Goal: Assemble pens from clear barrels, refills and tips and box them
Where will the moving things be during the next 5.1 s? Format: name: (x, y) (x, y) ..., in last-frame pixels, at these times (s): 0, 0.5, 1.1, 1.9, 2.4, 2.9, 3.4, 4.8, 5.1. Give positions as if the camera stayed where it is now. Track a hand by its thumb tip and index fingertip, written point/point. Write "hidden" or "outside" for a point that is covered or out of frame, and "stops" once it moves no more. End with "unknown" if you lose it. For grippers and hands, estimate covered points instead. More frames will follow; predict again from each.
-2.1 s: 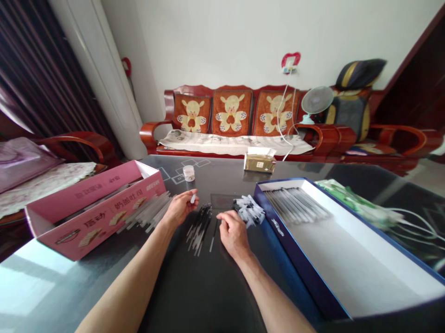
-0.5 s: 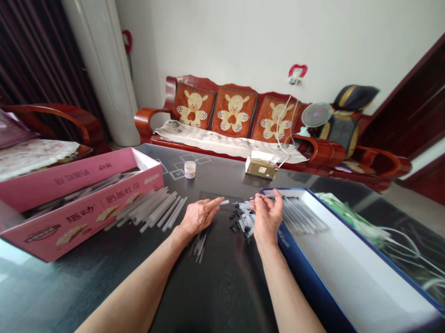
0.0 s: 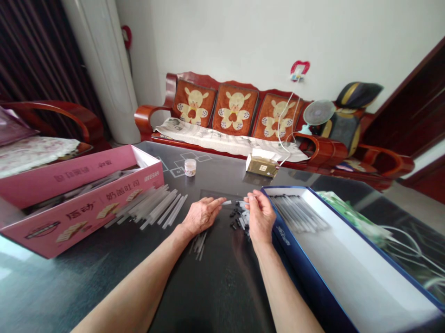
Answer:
clear pen barrel: (216, 205) (213, 203) (211, 205) (213, 206) (212, 208) (212, 208) (211, 208) (205, 189) (211, 199)
small black pen tip: hidden (232, 215) (230, 206) (228, 203) (226, 205) (228, 207) (229, 208) hidden hidden
left hand: (220, 207)/(226, 199) (217, 204)/(223, 193) (218, 205)/(222, 200) (221, 210)/(227, 201) (221, 209)/(225, 203) (224, 212)/(228, 207) (224, 213)/(227, 208) (208, 193)/(210, 189) (215, 200)/(216, 197)
right hand: (251, 195)/(254, 190) (234, 215)/(232, 219) (230, 209)/(230, 208) (228, 204)/(229, 203) (228, 207)/(227, 204) (232, 204)/(230, 215) (233, 203)/(231, 219) (247, 210)/(242, 210) (260, 232)/(250, 226)

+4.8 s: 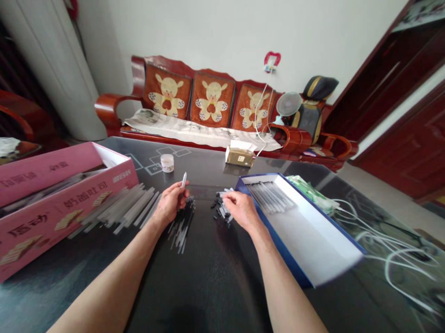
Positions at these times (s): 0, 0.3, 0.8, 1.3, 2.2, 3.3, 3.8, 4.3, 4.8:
clear pen barrel: (183, 185) (190, 194) (197, 201) (199, 202) (195, 203) (282, 193) hidden hidden hidden
clear pen cap: hidden hidden (226, 202) (215, 197) (206, 200) hidden hidden hidden hidden
left hand: (186, 188)/(189, 184) (194, 195)/(195, 191) (201, 202)/(205, 197) (201, 204)/(206, 199) (202, 203)/(198, 206) (180, 190)/(182, 181) (178, 190)/(183, 187) (183, 193)/(188, 188) (160, 204)/(156, 205)
right hand: (225, 200)/(221, 201) (238, 219)/(229, 214) (229, 206)/(225, 203) (218, 194)/(218, 191) (209, 197)/(209, 195) (289, 198)/(285, 199) (239, 193)/(234, 194) (205, 217)/(200, 215) (206, 216)/(200, 216)

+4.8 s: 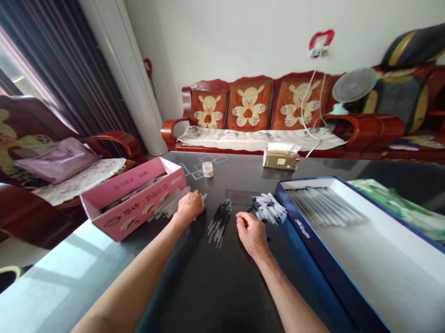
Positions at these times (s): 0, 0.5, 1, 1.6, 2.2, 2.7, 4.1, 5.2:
clear pen barrel: hidden (202, 203) (210, 197) (217, 196) (217, 196) (222, 204) (220, 215) (216, 215)
thin pen refill: hidden hidden hidden hidden (229, 221) (246, 211) (242, 210) hidden
left hand: (202, 203)/(199, 205) (200, 206)/(198, 206) (210, 201)/(213, 195) (221, 199)/(220, 196) (221, 202)/(221, 193) (227, 205)/(229, 201) (233, 215)/(240, 208) (231, 212)/(236, 204)
right hand: (240, 218)/(235, 217) (240, 220)/(234, 218) (230, 227)/(221, 221) (228, 228)/(222, 229) (236, 220)/(230, 219) (253, 209)/(251, 209) (255, 206)/(250, 206) (249, 220)/(248, 219)

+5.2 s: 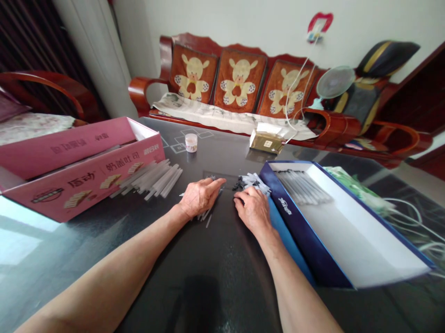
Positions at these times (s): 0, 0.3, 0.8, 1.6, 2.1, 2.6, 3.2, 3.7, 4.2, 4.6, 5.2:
clear pen barrel: (202, 191) (202, 193) (203, 193) (203, 193) (203, 193) (203, 194) (206, 188) (206, 189) (207, 189) (207, 190) (214, 179)
left hand: (219, 188)/(224, 180) (221, 191)/(222, 187) (222, 195)/(224, 192) (223, 196)/(224, 193) (223, 195)/(225, 193) (222, 194)/(222, 198) (224, 193)/(225, 191) (223, 195)/(225, 193) (224, 196)/(226, 194) (223, 196)/(226, 195) (215, 175)/(213, 188)
right hand: (236, 198)/(234, 197) (231, 192)/(230, 189) (229, 192)/(227, 188) (229, 192)/(228, 189) (228, 193)/(226, 190) (228, 192)/(226, 189) (229, 188)/(226, 192) (229, 190)/(227, 195) (230, 189)/(226, 199) (230, 189)/(226, 199) (230, 189)/(224, 196)

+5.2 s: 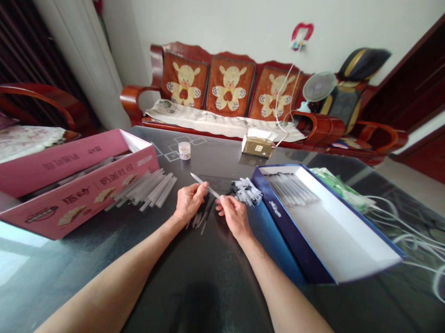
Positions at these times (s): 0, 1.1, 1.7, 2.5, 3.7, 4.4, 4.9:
clear pen barrel: (207, 187) (202, 193) (204, 194) (202, 195) (203, 191) (300, 183) (305, 186)
clear pen cap: hidden hidden (231, 184) (216, 192) (212, 190) hidden hidden
left hand: (207, 184)/(206, 196) (209, 193)/(210, 188) (210, 194)/(211, 191) (211, 196)/(214, 191) (207, 193)/(212, 187) (201, 190)/(207, 176) (190, 183)/(195, 173)
right hand: (222, 196)/(217, 202) (235, 199)/(234, 197) (231, 191)/(229, 185) (220, 190)/(222, 186) (214, 192)/(215, 189) (305, 185)/(302, 184) (311, 186)/(310, 187)

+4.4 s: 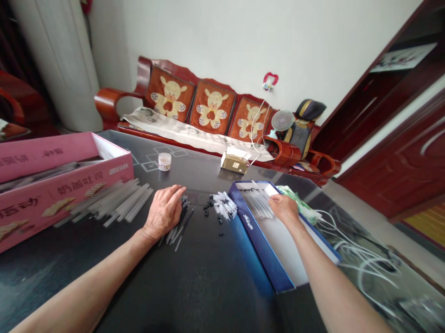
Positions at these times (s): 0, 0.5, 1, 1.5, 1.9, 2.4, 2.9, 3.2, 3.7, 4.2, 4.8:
clear pen barrel: hidden hidden hidden (165, 201) (170, 205) (168, 199) (167, 194) (174, 194) (188, 200) (187, 206) (183, 205)
thin pen refill: hidden hidden hidden hidden hidden hidden (193, 227) (208, 207) (218, 203) (219, 203) (200, 199)
left hand: (179, 203)/(187, 189) (168, 195)/(174, 186) (171, 199)/(176, 194) (159, 197)/(163, 189) (172, 202)/(166, 206) (169, 205)/(167, 208) (166, 194)/(171, 190) (173, 193)/(172, 182) (178, 206)/(192, 195) (180, 209)/(192, 201) (189, 208)/(197, 195)
right hand: (272, 200)/(270, 200) (278, 201)/(277, 202) (198, 212)/(193, 210) (203, 213)/(199, 209) (190, 224)/(182, 220) (189, 226)/(183, 227) (203, 213)/(200, 210) (211, 207)/(212, 201) (220, 202)/(227, 197) (219, 202)/(225, 200) (215, 202)/(219, 196)

